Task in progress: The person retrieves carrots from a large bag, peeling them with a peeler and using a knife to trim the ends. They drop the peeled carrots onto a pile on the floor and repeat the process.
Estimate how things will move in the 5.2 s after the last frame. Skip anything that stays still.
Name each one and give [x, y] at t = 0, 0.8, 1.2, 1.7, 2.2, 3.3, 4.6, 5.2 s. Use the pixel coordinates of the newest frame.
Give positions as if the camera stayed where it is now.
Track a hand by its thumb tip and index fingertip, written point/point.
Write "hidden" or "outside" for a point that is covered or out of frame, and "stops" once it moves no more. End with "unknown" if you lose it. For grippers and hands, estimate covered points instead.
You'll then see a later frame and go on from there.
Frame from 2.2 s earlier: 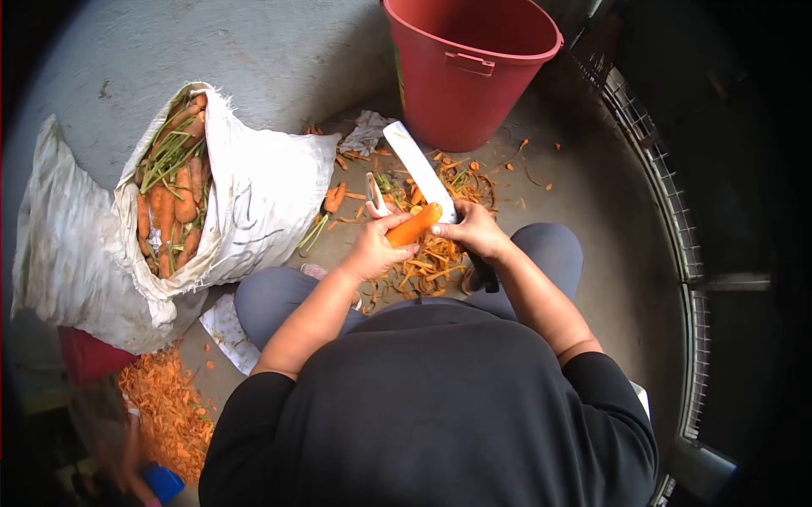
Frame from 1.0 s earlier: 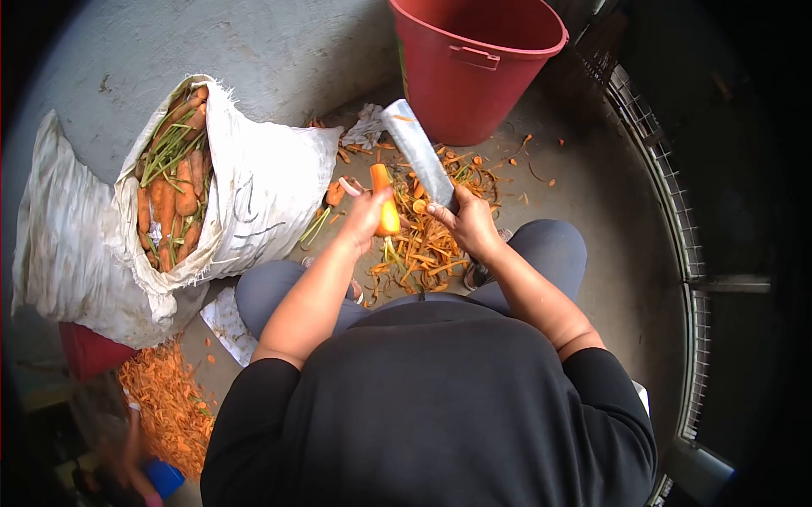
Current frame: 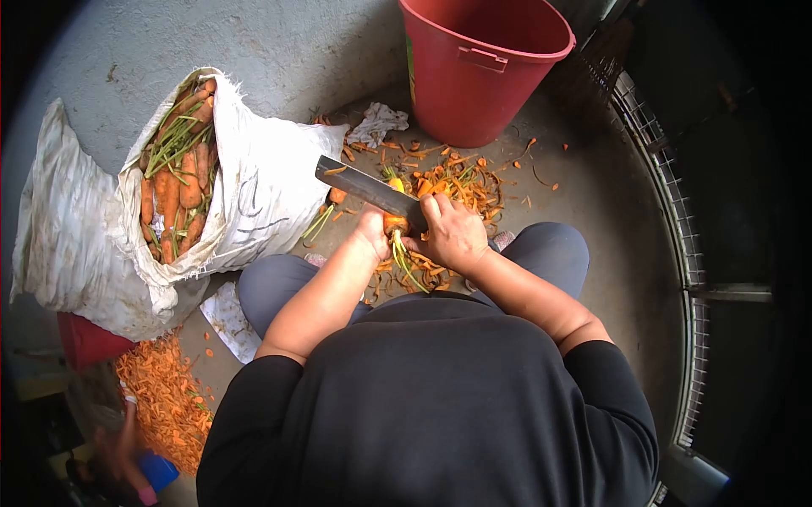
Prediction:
small peeled carrot: [395, 208] [415, 214] [420, 224] [408, 210] [409, 158] hidden hidden hidden
large split carrot: [189, 181] [189, 181] [189, 181] [189, 181] [189, 181] [174, 177] [376, 145] [356, 142]
large knife with black handle: [390, 200] [430, 189] [422, 188] [422, 196] [441, 131] [563, 244] [549, 196] [549, 196]
pink Y-shaped peeler: hidden [392, 199] [401, 253] [378, 201] [353, 197] [154, 200] [349, 140] [400, 143]
left hand: [389, 184]/[412, 189] [424, 234]/[413, 221] [416, 241]/[434, 210] [389, 220]/[384, 216] [386, 203]/[374, 213] [188, 192]/[164, 197] [366, 172]/[386, 136] [360, 169]/[372, 134]
right hand: [409, 241]/[426, 200] [434, 224]/[434, 212] [426, 227]/[449, 216] [425, 195]/[425, 225] [435, 143]/[434, 147] [558, 246]/[585, 245] [394, 178]/[388, 198] [408, 157]/[406, 157]

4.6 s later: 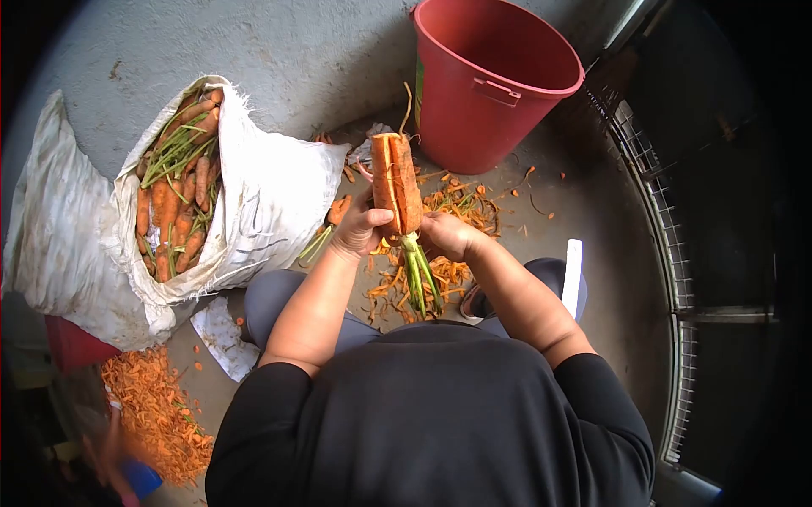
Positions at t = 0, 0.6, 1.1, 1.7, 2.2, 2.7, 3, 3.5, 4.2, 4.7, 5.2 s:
large split carrot: [396, 184] [378, 181] [389, 185] [401, 210] [401, 211] [409, 216] [407, 214] [407, 218] [407, 224] [406, 229] [395, 177]
pink Y-shaped peeler: [369, 176] [415, 178] [467, 155] [482, 162] [487, 159] [483, 167] [421, 217] [421, 216] [453, 180] [445, 183] [505, 175]
left hand: [387, 214]/[405, 173] [380, 209]/[389, 169] [373, 178]/[397, 186] [384, 199]/[411, 213] [385, 199]/[412, 216] [395, 202]/[419, 219] [395, 198]/[419, 216] [394, 193]/[417, 209] [399, 205]/[421, 222] [401, 206]/[421, 221] [386, 164]/[407, 174]
right hand: [408, 215]/[399, 234] [422, 194]/[419, 193] [487, 138]/[485, 139] [487, 139]/[493, 143] [499, 135]/[505, 143] [488, 143]/[495, 148] [419, 187]/[429, 187] [420, 192]/[426, 193] [454, 153]/[461, 158] [449, 154]/[451, 157] [522, 149]/[525, 162]

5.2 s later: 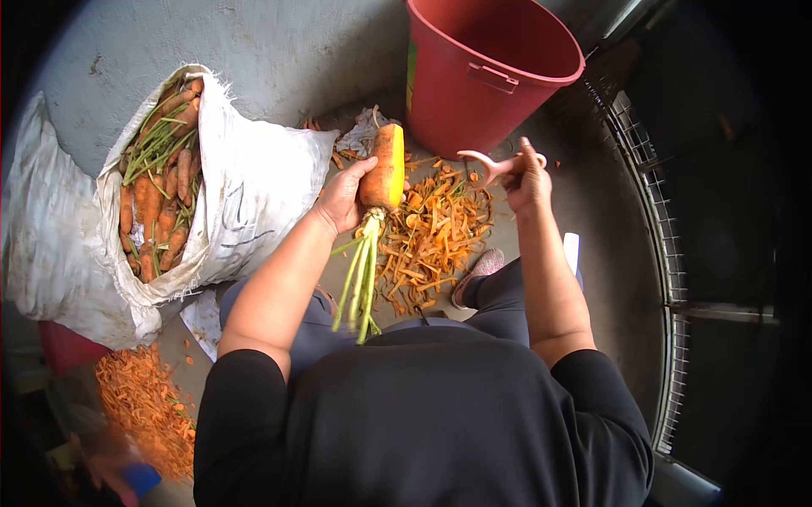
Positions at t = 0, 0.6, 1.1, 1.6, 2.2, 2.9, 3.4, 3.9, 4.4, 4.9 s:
large split carrot: [383, 169] [415, 217] [373, 182] [397, 242] [398, 247] stops
pink Y-shaped peeler: [501, 166] [505, 154] [481, 178] [501, 179] [434, 220] [464, 197] [441, 208] [430, 215] [425, 220] [423, 222]
left hand: [373, 154]/[397, 164] [418, 212]/[419, 200] [359, 161]/[385, 178] [378, 222]/[406, 238] [384, 229]/[409, 240] [389, 227]/[413, 233] [388, 226]/[411, 241] [386, 223]/[408, 238] [386, 227]/[410, 242] [385, 221]/[410, 229]
right hand: [521, 139]/[523, 152] [515, 126]/[519, 137] [504, 145]/[503, 157] [516, 156]/[517, 167] [444, 182]/[451, 194] [474, 171]/[481, 180] [451, 179]/[455, 187] [436, 182]/[443, 191] [433, 186]/[438, 196] [426, 190]/[432, 198]

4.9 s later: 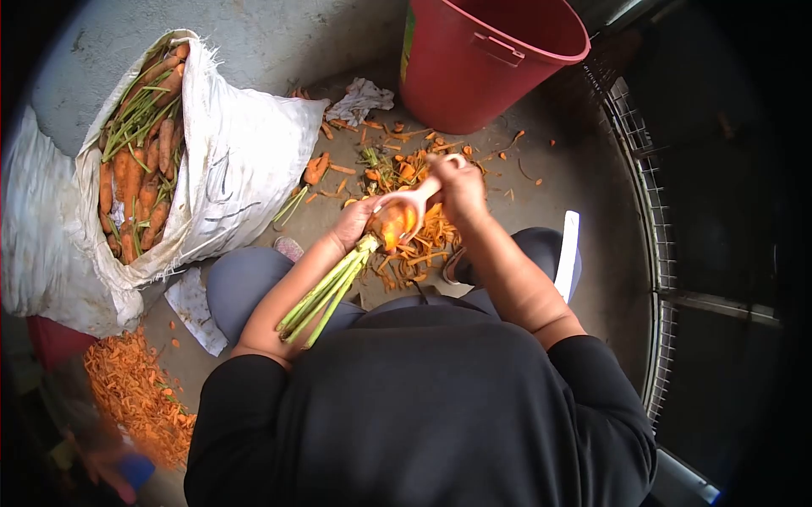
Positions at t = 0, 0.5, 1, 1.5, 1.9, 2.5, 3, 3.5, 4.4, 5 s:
large split carrot: [396, 219] [396, 217] [393, 212] [395, 210] [399, 212] [395, 213] [366, 152] [403, 162] [414, 189] [413, 186]
large knife with black handle: [567, 261] [567, 261] [567, 261] [567, 261] [567, 261] [567, 261] [567, 261] [567, 261] [477, 164] [429, 146]
pink Y-shaped peeler: [424, 191] [408, 205] [419, 192] [428, 177] [485, 158] [438, 179] [495, 162] [421, 183] [385, 157] [383, 157]
left hand: [383, 190]/[408, 199] [387, 188]/[412, 199] [382, 186]/[404, 192] [377, 189]/[405, 195] [389, 197]/[408, 191] [383, 189]/[405, 189] [350, 147]/[373, 156] [398, 195]/[411, 152] [409, 217]/[410, 174] [407, 206]/[405, 166]
right hand: [428, 158]/[434, 166] [416, 162]/[421, 171] [427, 153]/[431, 159] [439, 138]/[444, 148] [503, 135]/[506, 146] [450, 140]/[455, 151] [519, 156]/[514, 160] [471, 234]/[481, 204] [465, 224]/[483, 191] [418, 196]/[454, 179]

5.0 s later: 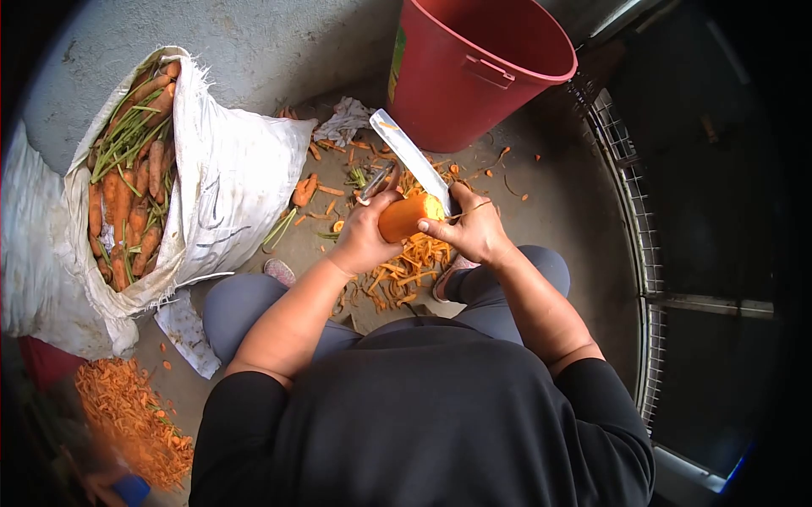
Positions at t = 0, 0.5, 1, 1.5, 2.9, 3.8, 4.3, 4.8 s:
large split carrot: [410, 217] [408, 216] [369, 180] [361, 179] [388, 181] [377, 193] [383, 203] [388, 207]
large knife with black handle: [425, 175] [417, 180] [446, 169] [361, 184] [412, 177] [409, 181] [400, 160] [396, 165]
pink Y-shaped peeler: [379, 188] [379, 194] [345, 167] hidden [343, 170] [351, 167] [352, 174] hidden
left hand: [404, 236]/[402, 196] [399, 239]/[400, 200] [388, 192]/[375, 176] [346, 160]/[366, 165] [380, 182]/[387, 161] [395, 217]/[383, 176] [391, 219]/[378, 180] [399, 229]/[383, 184]
right hand: [417, 228]/[450, 208] [417, 219]/[445, 213] [439, 182]/[447, 201] [387, 203]/[408, 197] [419, 159]/[407, 193] [398, 201]/[414, 204] [387, 218]/[421, 180] [390, 218]/[411, 193]

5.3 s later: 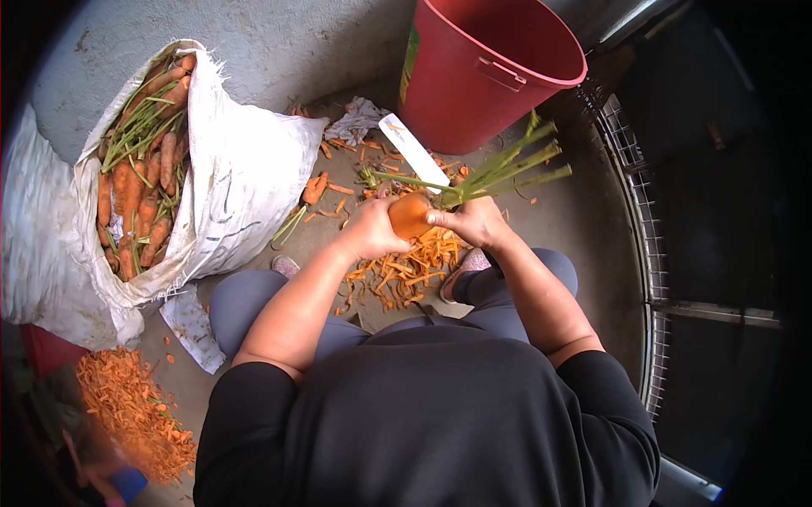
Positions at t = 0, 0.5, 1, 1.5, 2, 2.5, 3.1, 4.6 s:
large split carrot: [410, 215] [412, 218] [406, 214] [408, 214] [402, 208] [380, 182] [371, 184] [366, 196]
large knife with black handle: [425, 169] [417, 172] [412, 177] [417, 172] [450, 183] [420, 166] [411, 173] [405, 181]
pink Y-shaped peeler: hidden hidden hidden hidden [373, 238] hidden hidden [350, 158]
left hand: [408, 245]/[405, 217] [411, 249]/[403, 218] [412, 236]/[402, 203] [410, 242]/[406, 210] [412, 230]/[406, 198] [369, 178]/[394, 166] [351, 169]/[381, 162] [377, 185]/[377, 163]
right hand: [421, 223]/[434, 192] [420, 223]/[429, 196] [413, 212]/[434, 204] [425, 201]/[434, 209] [454, 167]/[440, 199] [412, 202]/[416, 200] [415, 211]/[413, 207] [421, 223]/[434, 214]

